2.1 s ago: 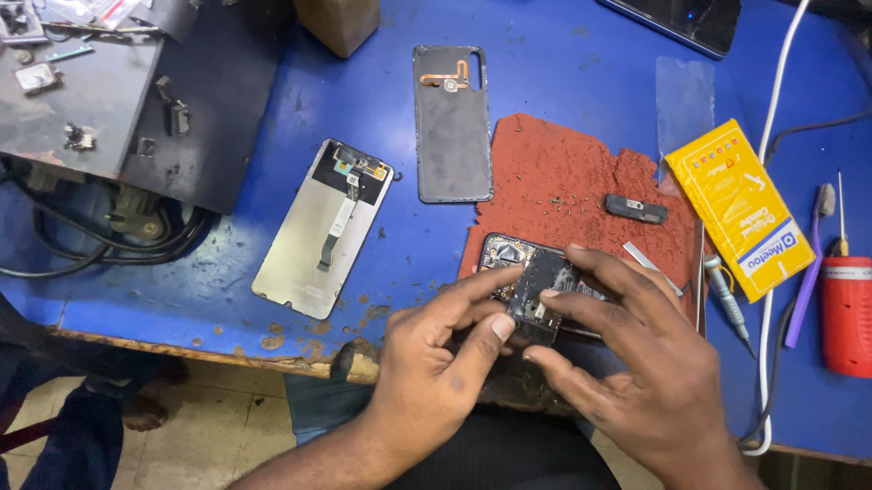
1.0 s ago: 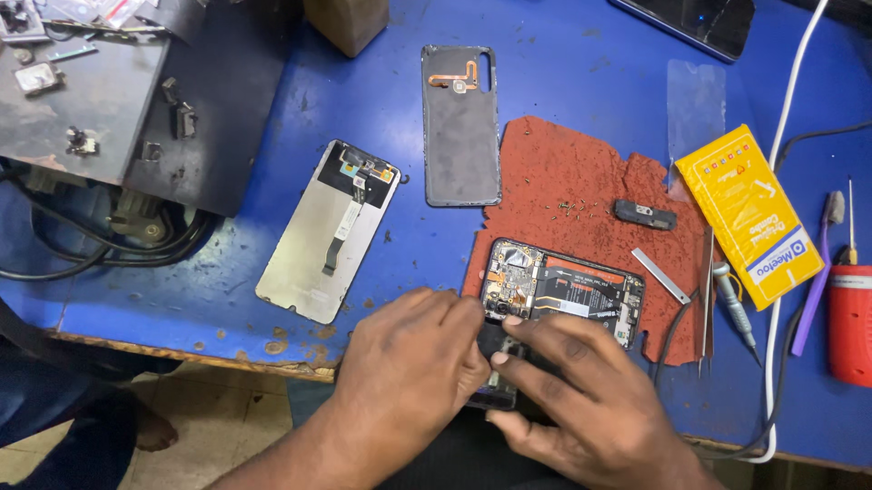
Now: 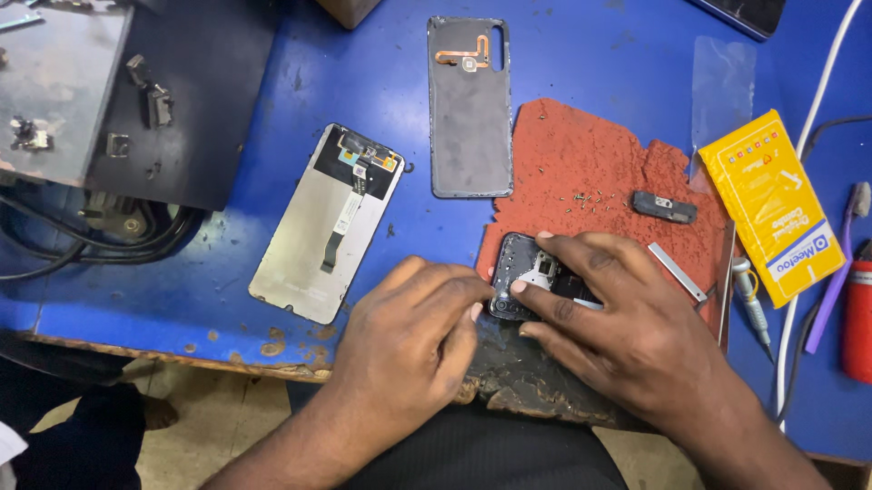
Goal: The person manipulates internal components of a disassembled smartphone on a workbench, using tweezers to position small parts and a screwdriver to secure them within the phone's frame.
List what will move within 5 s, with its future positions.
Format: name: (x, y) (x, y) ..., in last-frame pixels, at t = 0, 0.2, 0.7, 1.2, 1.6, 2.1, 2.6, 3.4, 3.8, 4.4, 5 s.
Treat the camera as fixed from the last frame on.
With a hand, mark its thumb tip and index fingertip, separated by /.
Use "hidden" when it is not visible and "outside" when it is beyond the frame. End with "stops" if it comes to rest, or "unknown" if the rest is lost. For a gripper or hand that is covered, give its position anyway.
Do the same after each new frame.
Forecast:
black plastic motherboard cover: (523, 278) (523, 279) (524, 278) (523, 280) (521, 282) (521, 296) (525, 298) (528, 290) (525, 282) stops
left hand: (470, 314)/(485, 291) (477, 325)/(492, 294) (488, 332)/(493, 290) (497, 322)/(495, 299) (491, 322)/(490, 298) (501, 349)/(514, 309) (500, 356)/(511, 328) (491, 354)/(513, 317) (501, 353)/(511, 311) (507, 341)/(507, 317) (501, 349)/(510, 318)
right hand: (532, 335)/(521, 285) (530, 335)/(518, 284) (530, 340)/(515, 286) (539, 341)/(513, 293) (546, 340)/(525, 298) (553, 343)/(543, 312) (554, 356)/(545, 323) (574, 307)/(563, 273) (569, 312)/(544, 256) (585, 300)/(557, 257) (584, 313)/(550, 252)

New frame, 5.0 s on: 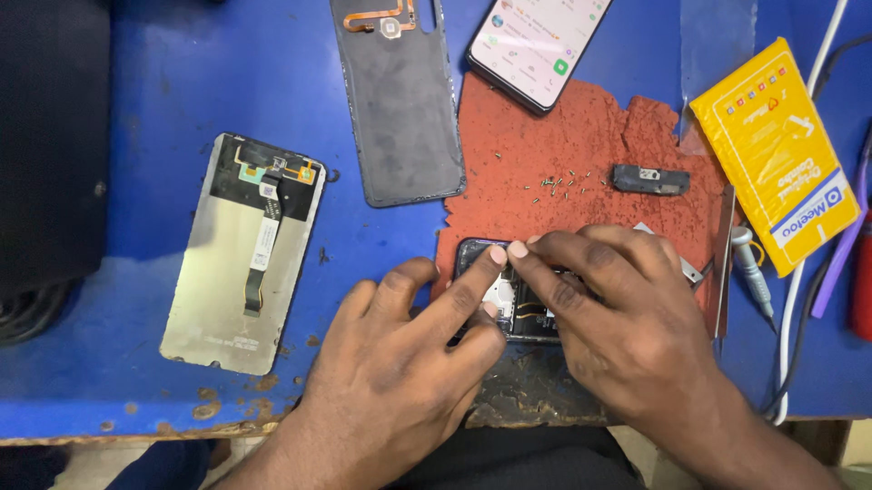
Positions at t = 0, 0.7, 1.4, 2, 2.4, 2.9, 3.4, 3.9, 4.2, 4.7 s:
grey precision screwdriver with yellow band: (753, 276) (753, 276) (753, 276) (753, 276) (753, 276) (753, 276) outside (721, 150) (718, 168) (618, 358)
left hand: (468, 365)/(476, 333) (469, 362)/(481, 323) (473, 354)/(483, 321) (479, 345)/(490, 311) (464, 343)/(489, 306) (481, 336)/(494, 300) (480, 333)/(488, 304) (480, 335)/(488, 305) (479, 336)/(487, 307) (471, 343)/(483, 309)
right hand: (562, 314)/(519, 250) (550, 325)/(522, 294) (561, 350)/(523, 312) (532, 376)/(506, 340) (536, 371)/(508, 338) (590, 344)/(570, 328) (844, 257)/outside (675, 160)/(791, 108) (680, 177)/(797, 134) (575, 360)/(653, 344)

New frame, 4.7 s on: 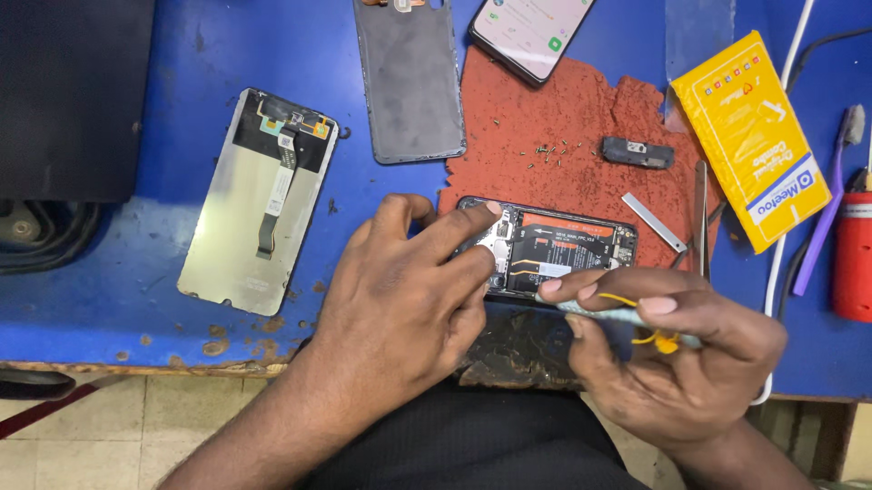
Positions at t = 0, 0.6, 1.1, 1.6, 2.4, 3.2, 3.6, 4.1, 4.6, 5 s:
opened smartphone with exposed battery: (545, 252) (545, 252) (545, 252) (545, 252) (545, 252) (545, 252) (541, 246) (551, 236) (538, 243) (520, 240)
grey precision screwdriver with yellow band: (613, 314) (604, 315) (607, 313) (562, 302) (555, 303) (744, 271) (578, 335) (609, 304) (667, 308) (665, 308)
left hand: (473, 301)/(484, 267) (473, 304)/(484, 269) (471, 304)/(482, 270) (471, 304)/(479, 270) (475, 302)/(482, 272) (481, 319)/(489, 251) (479, 300)/(488, 227) (532, 281)/(500, 226) (531, 236)/(530, 165) (531, 232)/(536, 151)
right hand: (572, 317)/(643, 284) (564, 324)/(615, 291) (571, 316)/(624, 286) (543, 320)/(589, 308) (551, 345)/(582, 340) (650, 265)/(691, 197) (541, 315)/(563, 264) (612, 280)/(613, 243) (582, 298)/(621, 222) (563, 299)/(619, 207)

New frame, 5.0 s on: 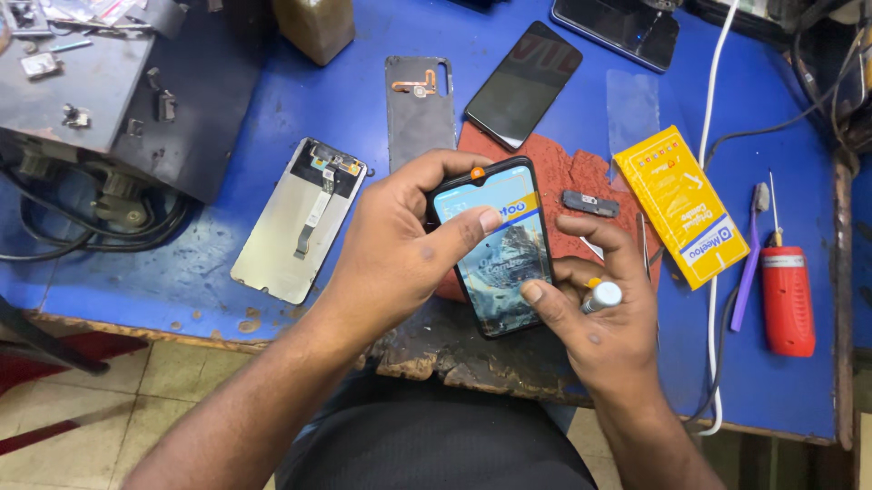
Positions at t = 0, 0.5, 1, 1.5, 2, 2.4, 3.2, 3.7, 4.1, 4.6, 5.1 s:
opened smartphone with exposed battery: (496, 248) (512, 224) (528, 252) (513, 294) stops
grey precision screwdriver with yellow band: (602, 297) (596, 294) (613, 319) (570, 341) (592, 360) (665, 219) (636, 213) (578, 247) (574, 249) (574, 251) (569, 260)
left hand: (493, 216)/(497, 174) (511, 227)/(492, 134) (431, 192)/(409, 56) (485, 293)/(474, 201) (469, 330)/(485, 233) (478, 327)/(477, 269) stops
right hand: (529, 292)/(562, 225) (528, 302)/(527, 259) (552, 321)/(551, 278) (589, 318)/(564, 275) (576, 337)/(570, 285) (652, 210)/(676, 197) (618, 221)/(675, 201) (559, 257)/(609, 233) (554, 261)/(601, 236) (555, 261)/(604, 235) (549, 271)/(601, 243)

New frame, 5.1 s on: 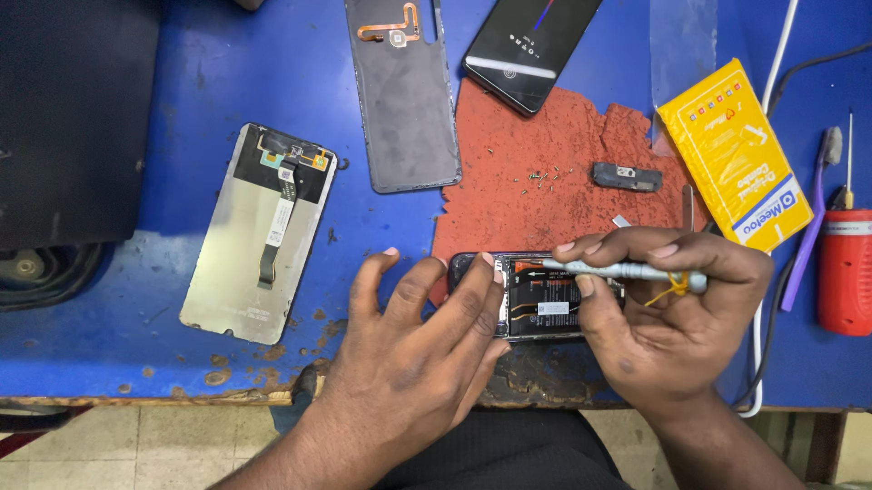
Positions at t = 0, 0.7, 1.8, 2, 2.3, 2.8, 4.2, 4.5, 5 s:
grey precision screwdriver with yellow band: (617, 271) (617, 270) (607, 282) (574, 279) (569, 286) (574, 263) (566, 265) (577, 264) (665, 184)
left hand: (494, 349)/(489, 286) (495, 350)/(493, 278) (495, 349)/(490, 277) (492, 349)/(490, 278) (492, 353)/(491, 277) (493, 350)/(495, 273) (499, 352)/(492, 264) (491, 356)/(476, 268) (485, 352)/(461, 275)
right hand: (586, 279)/(668, 255) (588, 278)/(668, 252) (575, 289)/(641, 269) (561, 304)/(600, 279) (542, 279)/(573, 249) (555, 280)/(589, 257) (540, 274)/(566, 236) (544, 284)/(566, 234) (630, 188)/(712, 174)

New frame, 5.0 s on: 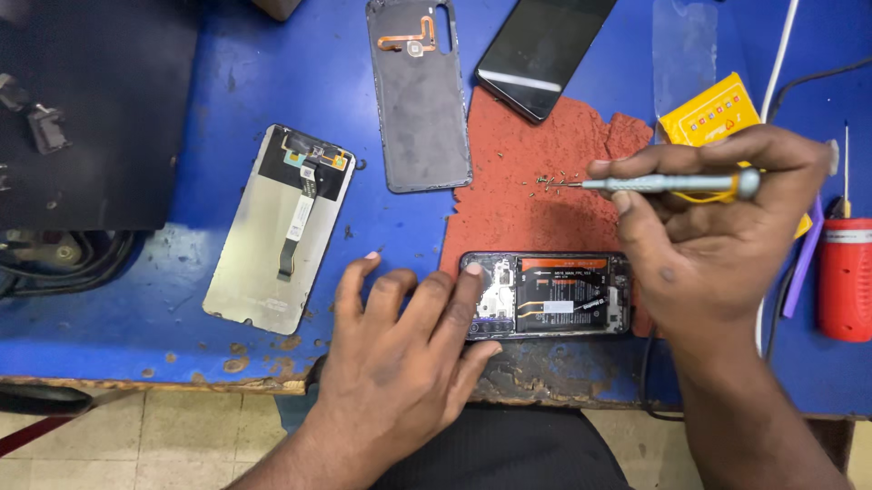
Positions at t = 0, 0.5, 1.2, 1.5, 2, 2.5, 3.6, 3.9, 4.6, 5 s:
grey precision screwdriver with yellow band: (659, 184) (625, 177) (649, 185) (588, 227) (577, 227) (576, 225) (513, 253) (533, 286) (560, 215) (602, 126)
left hand: (491, 348)/(468, 272) (489, 348)/(466, 277) (488, 353)/(466, 276) (484, 350)/(466, 272) (486, 351)/(467, 272) (487, 349)/(465, 272) (480, 353)/(459, 273) (479, 353)/(459, 275) (480, 353)/(464, 272) (480, 349)/(467, 254)
right hand: (627, 189)/(702, 173) (593, 181)/(653, 163) (616, 188)/(688, 173) (567, 242)/(632, 197) (552, 245)/(611, 205) (555, 244)/(611, 205) (498, 306)/(510, 292) (492, 279)/(524, 258) (522, 237)/(546, 197) (575, 140)/(631, 96)

